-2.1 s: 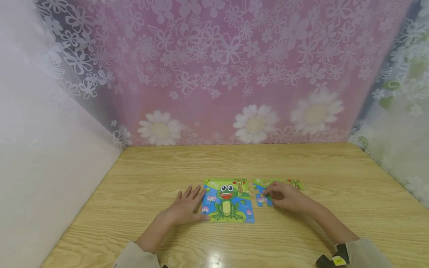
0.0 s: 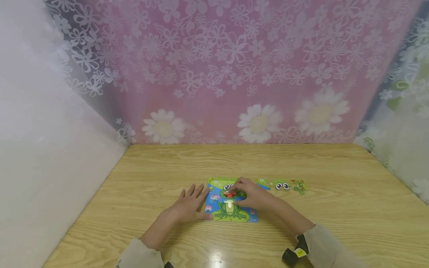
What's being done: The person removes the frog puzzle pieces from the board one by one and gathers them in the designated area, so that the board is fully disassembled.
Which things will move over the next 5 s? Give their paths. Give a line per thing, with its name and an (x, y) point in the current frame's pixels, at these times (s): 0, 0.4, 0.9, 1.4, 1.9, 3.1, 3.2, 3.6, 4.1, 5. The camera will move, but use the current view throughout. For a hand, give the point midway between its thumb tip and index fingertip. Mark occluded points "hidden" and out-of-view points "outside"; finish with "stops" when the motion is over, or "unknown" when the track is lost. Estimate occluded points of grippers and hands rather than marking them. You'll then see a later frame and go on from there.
frog mouth puzzle piece: (230, 197) (230, 197) (233, 194) (252, 191) (273, 194) (287, 199) (287, 199) (287, 199) (287, 200) hidden
right hand: (235, 198) (235, 197) (241, 193) (259, 191) (281, 193) (294, 201) (294, 201) (294, 201) (294, 201) (256, 195)

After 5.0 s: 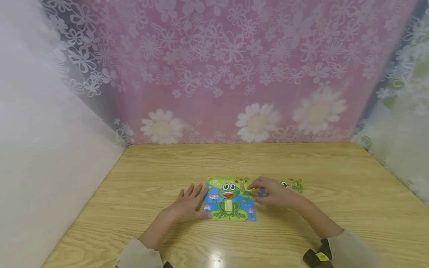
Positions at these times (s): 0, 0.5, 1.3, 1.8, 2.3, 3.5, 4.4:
blue and green side puzzle piece: (245, 197) (245, 196) (246, 196) (246, 196) (255, 192) (305, 197) (305, 200)
right hand: (255, 194) (247, 197) (247, 197) (247, 196) (261, 191) (311, 198) (311, 200)

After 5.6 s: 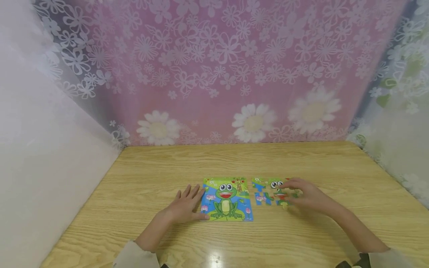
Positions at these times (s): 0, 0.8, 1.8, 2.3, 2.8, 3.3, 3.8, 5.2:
lotus and lily pad corner puzzle piece: (209, 211) (209, 211) (209, 211) (209, 210) (209, 209) (215, 205) (247, 211) (267, 219)
right hand: (286, 194) (231, 202) (218, 206) (218, 205) (218, 204) (223, 203) (252, 206) (272, 215)

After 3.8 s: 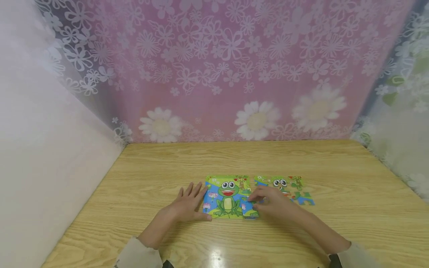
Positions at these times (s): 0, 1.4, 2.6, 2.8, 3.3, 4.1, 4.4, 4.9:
lotus and lily pad corner puzzle piece: (249, 209) (270, 217) stops
frog belly and legs puzzle piece: (228, 210) (228, 210) (228, 210) (228, 210) (228, 210) (228, 208) (228, 207) (235, 204)
right hand: (254, 204) (274, 213) (268, 210) (258, 209) (238, 207) (237, 206) (238, 204) (245, 201)

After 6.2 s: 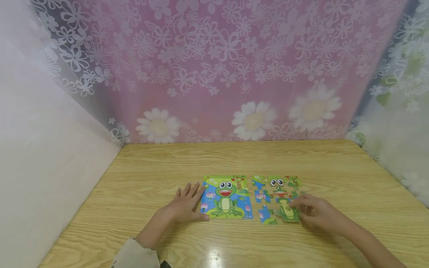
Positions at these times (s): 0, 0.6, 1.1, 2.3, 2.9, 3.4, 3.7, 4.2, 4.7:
blue lotus corner puzzle piece: (245, 211) (245, 211) (245, 211) (245, 211) (244, 210) (244, 209) (244, 208) (254, 205) (288, 206)
right hand: (298, 210) (297, 213) (297, 214) (259, 203) (244, 207) (244, 206) (244, 206) (258, 204) (291, 205)

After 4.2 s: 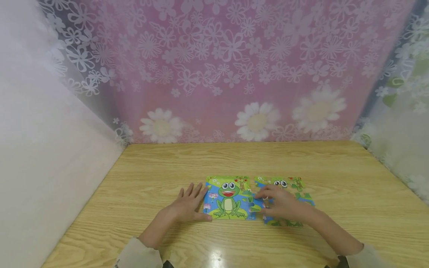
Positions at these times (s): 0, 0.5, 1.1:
blue lotus corner puzzle piece: (257, 206) (292, 207) (315, 216)
right hand: (261, 205) (294, 207) (319, 218)

